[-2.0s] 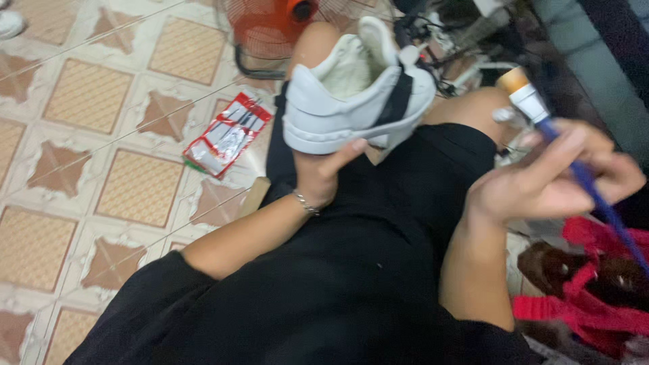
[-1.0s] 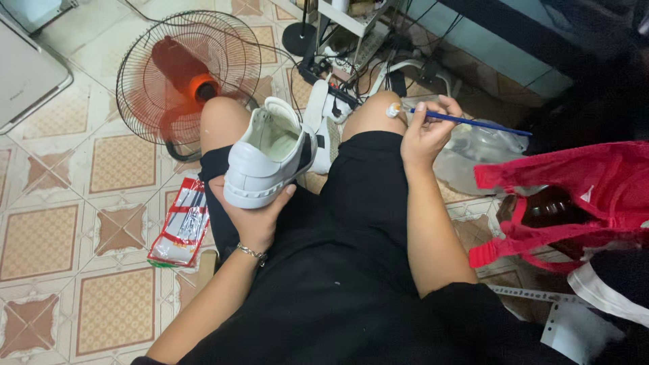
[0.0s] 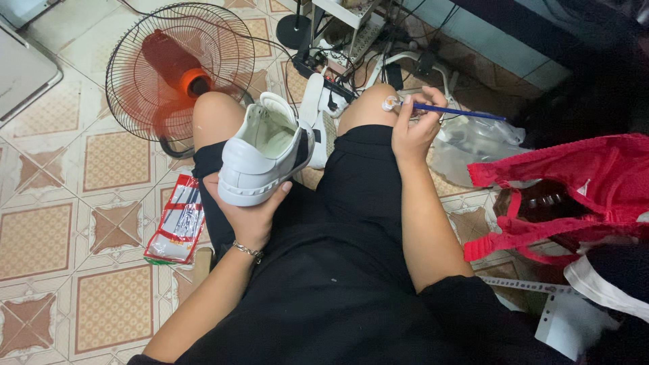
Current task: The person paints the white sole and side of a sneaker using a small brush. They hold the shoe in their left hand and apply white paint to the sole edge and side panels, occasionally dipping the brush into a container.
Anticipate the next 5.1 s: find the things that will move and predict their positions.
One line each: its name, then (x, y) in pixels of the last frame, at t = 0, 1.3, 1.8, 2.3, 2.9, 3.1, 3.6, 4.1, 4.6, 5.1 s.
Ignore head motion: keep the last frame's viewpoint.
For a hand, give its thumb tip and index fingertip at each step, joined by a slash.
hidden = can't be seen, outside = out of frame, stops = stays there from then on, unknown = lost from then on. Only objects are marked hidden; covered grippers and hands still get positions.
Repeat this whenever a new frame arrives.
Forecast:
white sneaker with black stripe: (264, 149) (269, 147) (263, 146) (260, 144) (259, 144) (260, 144) (257, 143) stops
blue-handled paintbrush: (448, 111) (473, 127) (379, 174) (363, 202) (359, 203) (360, 201) (366, 202) (368, 199) stops
right hand: (411, 95)/(426, 88) (423, 91)/(440, 97) (332, 156)/(357, 161) (300, 177)/(328, 185) (297, 176)/(324, 186) (295, 173)/(322, 186) (301, 169)/(327, 184) (305, 165)/(330, 182) stops

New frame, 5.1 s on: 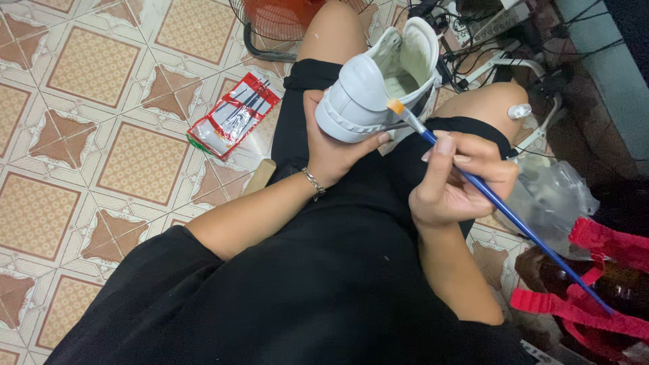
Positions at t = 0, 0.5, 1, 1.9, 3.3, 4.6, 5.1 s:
blue-handled paintbrush: (499, 205) (494, 208) (481, 204) (481, 200) (490, 217) (495, 215) (508, 216)
right hand: (447, 137)/(461, 167) (441, 142)/(458, 171) (427, 143)/(448, 167) (432, 138)/(447, 163) (432, 145)/(448, 171) (421, 140)/(445, 171) (437, 140)/(454, 168)

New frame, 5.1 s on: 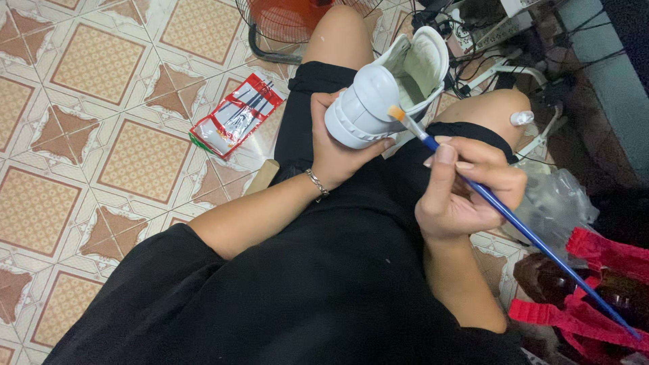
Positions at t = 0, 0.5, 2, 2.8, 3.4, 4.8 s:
blue-handled paintbrush: (513, 221) (509, 221) (491, 228) (493, 215) (503, 233) (478, 233)
right hand: (443, 143)/(459, 172) (435, 146)/(453, 175) (427, 149)/(446, 181) (438, 144)/(456, 170) (445, 148)/(459, 178) (427, 145)/(441, 176)

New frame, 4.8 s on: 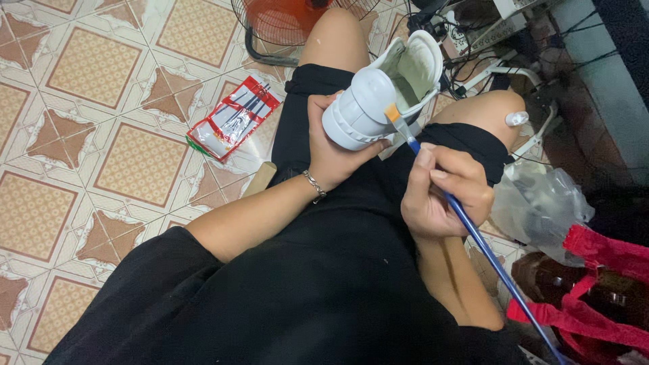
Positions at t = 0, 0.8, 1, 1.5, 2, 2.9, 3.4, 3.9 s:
white sneaker with black stripe: (382, 92) (382, 93) (382, 92) (382, 92) (381, 91) (356, 43) outside outside
blue-handled paintbrush: (474, 232) (454, 235) (459, 233) (477, 231) (489, 222) (535, 198) (502, 103) (532, 107)
left hand: (386, 144)/(340, 105) (386, 144)/(340, 105) (386, 143)/(340, 105) (385, 143)/(339, 105) (387, 145)/(341, 106) (354, 89)/(322, 48) (398, 72)/(357, 11) (420, 128)/(371, 35)
right hand: (423, 145)/(436, 177) (411, 160)/(424, 186) (409, 156)/(425, 181) (425, 155)/(439, 184) (428, 147)/(446, 174) (569, 158)/(565, 129) (516, 48)/outside (565, 37)/outside

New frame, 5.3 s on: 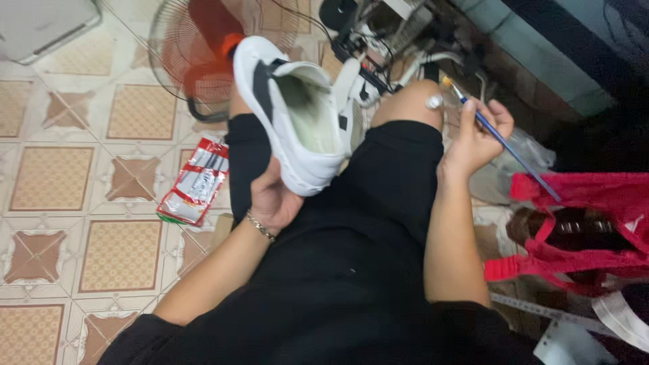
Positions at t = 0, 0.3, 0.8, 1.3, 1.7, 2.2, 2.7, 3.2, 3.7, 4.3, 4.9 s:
white sneaker with black stripe: (290, 116) (278, 109) (277, 110) (277, 110) (277, 109) (273, 108) (262, 104) (259, 106) stops
blue-handled paintbrush: (500, 138) (518, 131) (507, 121) (502, 120) (517, 128) (488, 140) (424, 203) (417, 199) (421, 201) (419, 202) (413, 197)
left hand: (279, 161)/(294, 131) (275, 167)/(289, 135) (269, 165)/(290, 135) (270, 164)/(291, 135) (272, 163)/(289, 132) (270, 159)/(283, 129) (257, 150)/(274, 125) (255, 148)/(276, 126) stops
right hand: (473, 101)/(489, 102) (480, 102)/(504, 99) (463, 99)/(476, 91) (458, 98)/(471, 91) (475, 99)/(491, 95) (460, 101)/(474, 106) (373, 167)/(394, 175) (358, 162)/(379, 177) stops

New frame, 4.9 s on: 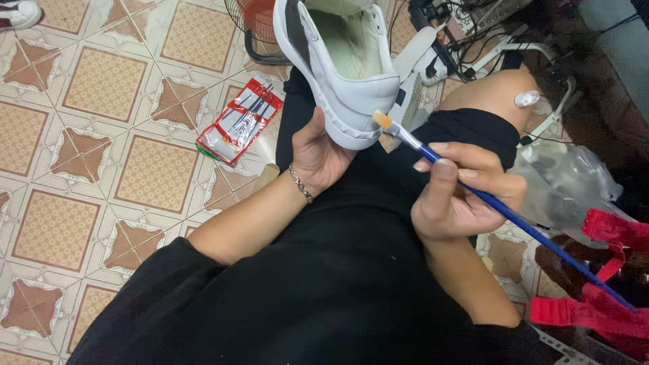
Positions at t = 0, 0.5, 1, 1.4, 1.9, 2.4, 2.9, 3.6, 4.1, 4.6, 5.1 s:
blue-handled paintbrush: (504, 211) (519, 192) (515, 200) (510, 208) (518, 222) (507, 235) (511, 232) (508, 229) (508, 231) (513, 230) (520, 234)
left hand: (318, 106)/(346, 88) (315, 107)/(346, 89) (314, 106)/(346, 92) (317, 108)/(346, 91) (318, 108)/(349, 91) (322, 110)/(351, 92) (324, 111)/(352, 93) (327, 113)/(353, 95) (329, 117)/(351, 94) stops
right hand: (450, 156)/(469, 177) (467, 137)/(480, 160) (461, 146)/(479, 169) (456, 154)/(474, 177) (455, 159)/(473, 184) (433, 161)/(461, 186) (448, 159)/(470, 185) (451, 164)/(474, 185) (449, 163)/(476, 182) (463, 161)/(486, 187) (466, 165)/(494, 189)

